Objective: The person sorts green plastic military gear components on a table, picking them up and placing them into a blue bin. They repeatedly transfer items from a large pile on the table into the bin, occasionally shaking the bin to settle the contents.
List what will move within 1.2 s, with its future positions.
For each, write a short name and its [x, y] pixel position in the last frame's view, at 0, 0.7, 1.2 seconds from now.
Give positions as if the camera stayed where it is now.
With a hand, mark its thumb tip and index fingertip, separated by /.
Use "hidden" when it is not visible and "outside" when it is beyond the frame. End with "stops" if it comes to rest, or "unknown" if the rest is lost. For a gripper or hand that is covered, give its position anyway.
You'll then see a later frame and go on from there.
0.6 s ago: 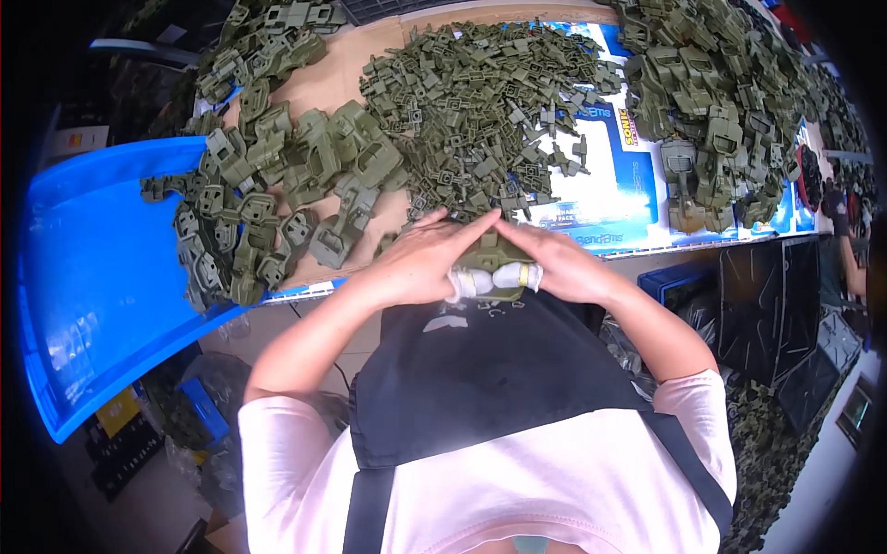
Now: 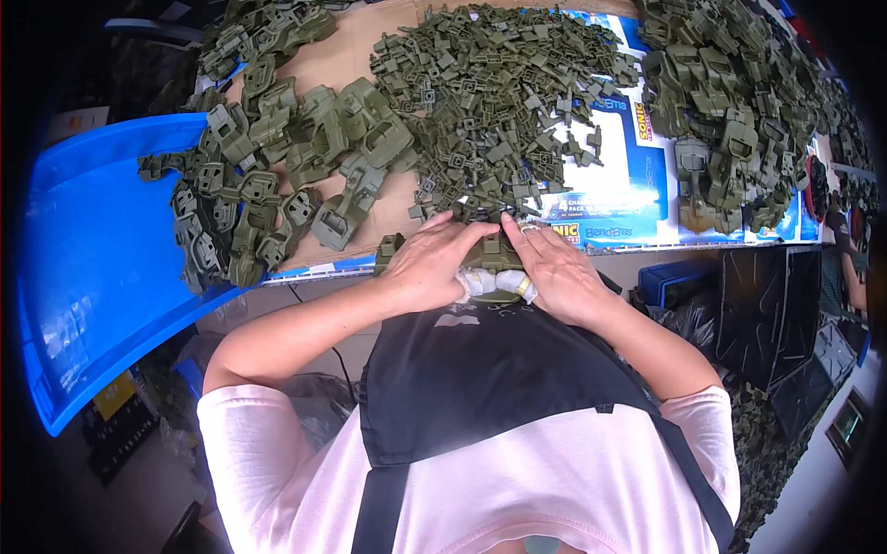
olive green plastic housing: [491, 258] [478, 245] [461, 252]
left hand: [473, 279]/[491, 229] [433, 278]/[437, 194] [453, 281]/[452, 211]
right hand: [521, 270]/[510, 217] [546, 252]/[538, 212] [474, 281]/[435, 202]

